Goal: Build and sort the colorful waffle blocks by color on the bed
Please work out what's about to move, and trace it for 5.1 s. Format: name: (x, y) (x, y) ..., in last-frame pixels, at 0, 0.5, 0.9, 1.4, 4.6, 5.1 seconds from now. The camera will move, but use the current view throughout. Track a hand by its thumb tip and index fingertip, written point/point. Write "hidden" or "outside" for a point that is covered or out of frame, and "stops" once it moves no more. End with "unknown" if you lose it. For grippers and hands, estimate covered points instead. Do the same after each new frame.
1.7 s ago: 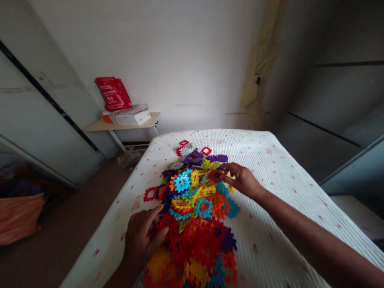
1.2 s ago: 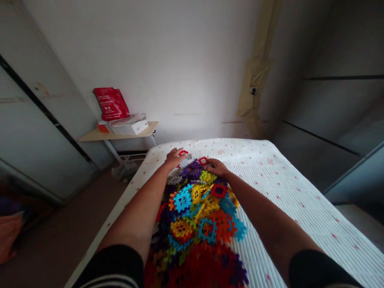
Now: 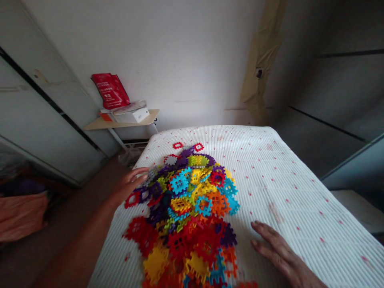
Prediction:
pile of colorful waffle blocks: (185, 214) (182, 236) (181, 224) (186, 215) (203, 185) (203, 185)
left hand: (148, 176)/(150, 170) outside/(163, 246) (190, 269)/(175, 230) (172, 230)/(166, 209) unknown
right hand: outside/(255, 246) outside/(212, 276) (212, 257)/(199, 230) (187, 212)/(184, 193) (270, 144)/(266, 141) (269, 145)/(267, 140)

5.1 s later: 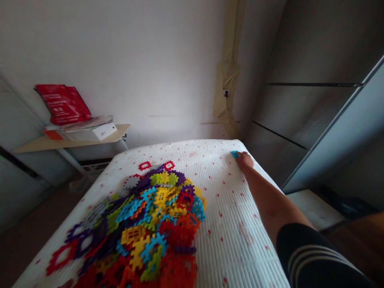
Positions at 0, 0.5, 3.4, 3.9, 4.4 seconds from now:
right hand: (238, 158)/(237, 153) (233, 176)/(230, 174) (238, 164)/(242, 161) (244, 162)/(250, 158) (232, 185)/(229, 183)

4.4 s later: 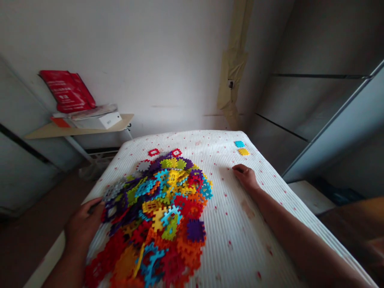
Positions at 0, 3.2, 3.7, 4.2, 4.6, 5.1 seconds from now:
right hand: (235, 171)/(232, 169) (248, 165)/(253, 161) (247, 163)/(250, 159) (246, 164)/(251, 158) (247, 172)/(245, 170) (229, 184)/(227, 183)

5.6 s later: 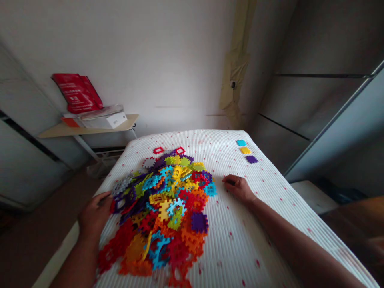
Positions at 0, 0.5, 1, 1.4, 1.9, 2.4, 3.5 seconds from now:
purple waffle block: (199, 222) (199, 222) (199, 222) (199, 222) (199, 222) (199, 224) (201, 213)
right hand: (225, 184)/(223, 183) (220, 184)/(217, 183) (221, 185)/(217, 184) (221, 185)/(218, 184) (214, 195)/(211, 195) (205, 240)/(196, 219) (208, 213)/(205, 218)

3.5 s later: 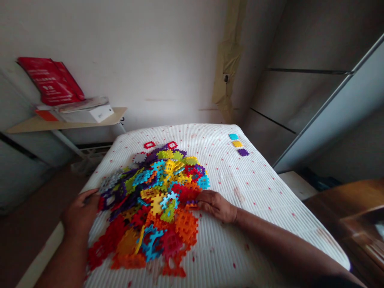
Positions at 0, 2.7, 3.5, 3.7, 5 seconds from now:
purple waffle block: (193, 206) (242, 151) stops
right hand: (200, 205)/(198, 211) (245, 155)/(238, 145) (246, 157)/(237, 148) (247, 156)/(238, 146) (183, 154)/(182, 151)

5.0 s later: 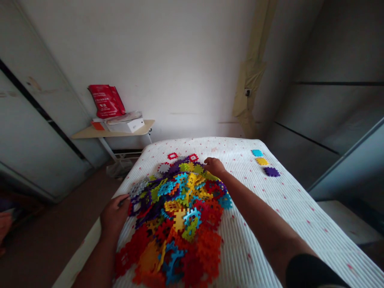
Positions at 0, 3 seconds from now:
right hand: (205, 167)/(204, 163) (246, 175)/(246, 175)

